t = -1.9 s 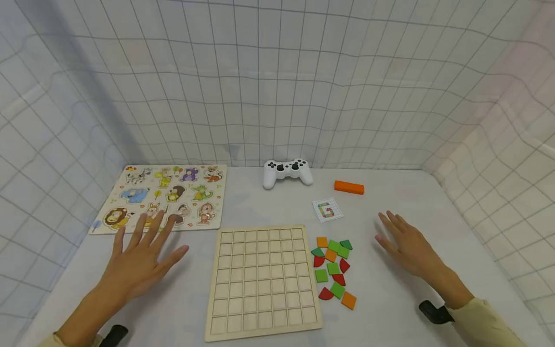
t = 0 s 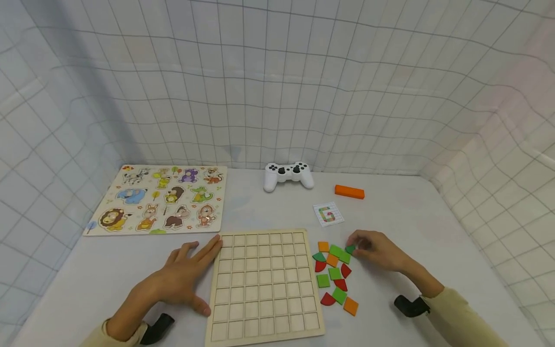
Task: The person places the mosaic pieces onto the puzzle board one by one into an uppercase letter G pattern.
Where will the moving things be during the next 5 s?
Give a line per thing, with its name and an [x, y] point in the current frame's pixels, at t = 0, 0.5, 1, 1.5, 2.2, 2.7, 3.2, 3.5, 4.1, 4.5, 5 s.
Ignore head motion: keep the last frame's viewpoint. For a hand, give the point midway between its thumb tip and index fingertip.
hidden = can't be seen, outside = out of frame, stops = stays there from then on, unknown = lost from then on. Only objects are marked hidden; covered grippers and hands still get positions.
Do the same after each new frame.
dark green quarter-circle tile: [350, 250] [351, 244] [344, 240] [338, 236] [313, 242] [292, 244] [277, 248] stops
right hand: [342, 251] [340, 244] [334, 242] [324, 239] [304, 240] [281, 241] [266, 244] [264, 247] [265, 248] [264, 248] [282, 247]

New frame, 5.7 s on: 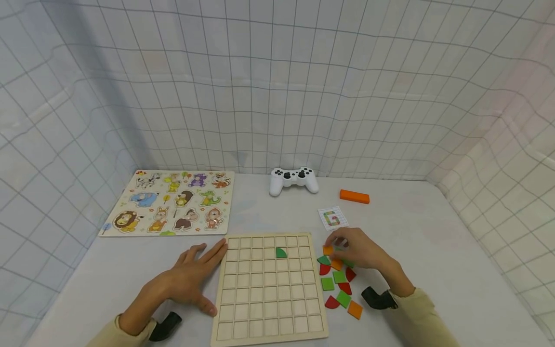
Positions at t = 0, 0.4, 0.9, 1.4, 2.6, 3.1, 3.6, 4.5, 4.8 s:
orange square tile: [328, 250] [328, 250] [328, 250] [327, 248] [283, 247] [271, 252] stops
right hand: [319, 251] [319, 251] [318, 251] [317, 250] [273, 249] [261, 254] [258, 255] [264, 255] [278, 253]

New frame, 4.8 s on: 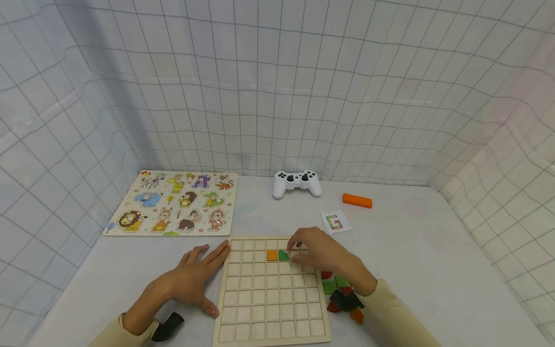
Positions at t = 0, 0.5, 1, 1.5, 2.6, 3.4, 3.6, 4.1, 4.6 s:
light green square tile: [352, 265] [352, 265] [352, 265] [352, 265] [353, 260] [338, 252] [328, 252] [306, 252] [284, 250]
right hand: [281, 255] [311, 255] [332, 257] [340, 264] [343, 262] [329, 256] [318, 255] [295, 255] [274, 252]

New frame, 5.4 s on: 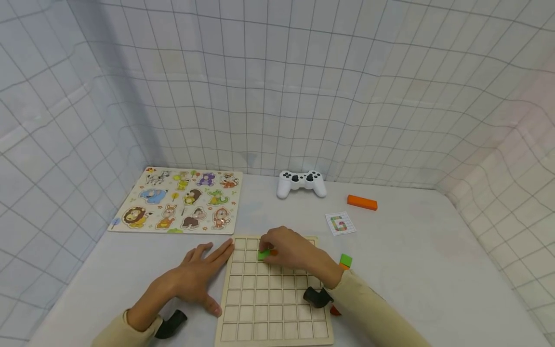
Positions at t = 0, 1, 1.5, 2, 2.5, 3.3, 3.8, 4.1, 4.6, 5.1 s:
dark green quarter-circle tile: [329, 266] [329, 266] [329, 266] [329, 266] [329, 266] [329, 264] [322, 259] [317, 256] [309, 251] [286, 249]
right hand: [254, 258] [253, 258] [262, 258] [295, 258] [316, 260] [317, 264] [317, 262] [310, 253] [299, 250] [279, 247]

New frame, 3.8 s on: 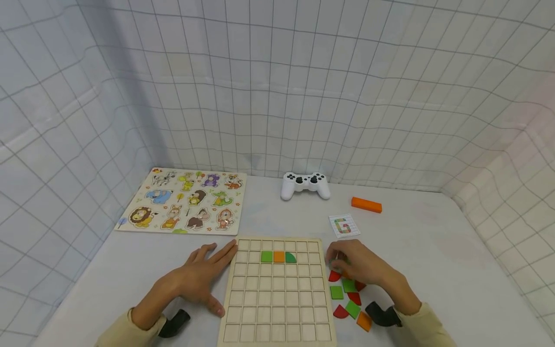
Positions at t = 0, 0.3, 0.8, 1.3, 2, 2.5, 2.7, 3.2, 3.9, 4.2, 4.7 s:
dark green quarter-circle tile: [325, 261] [320, 258] [312, 253] [289, 250] [258, 252] [253, 257] stops
right hand: [320, 263] [314, 255] [303, 251] [282, 248] [249, 251] [243, 256] [243, 257] [244, 258] [246, 259] [256, 261] [290, 265]

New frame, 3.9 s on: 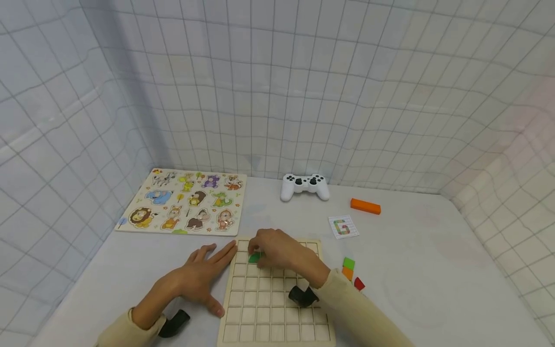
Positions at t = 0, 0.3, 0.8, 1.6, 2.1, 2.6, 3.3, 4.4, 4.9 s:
light green square tile: [349, 263] [349, 263] [349, 263] [349, 263] [349, 263] [348, 264] [345, 263] [290, 262] [264, 263]
right hand: [245, 260] [256, 262] [289, 266] [333, 259] [336, 264] [338, 264] [338, 260] [280, 261] [254, 260]

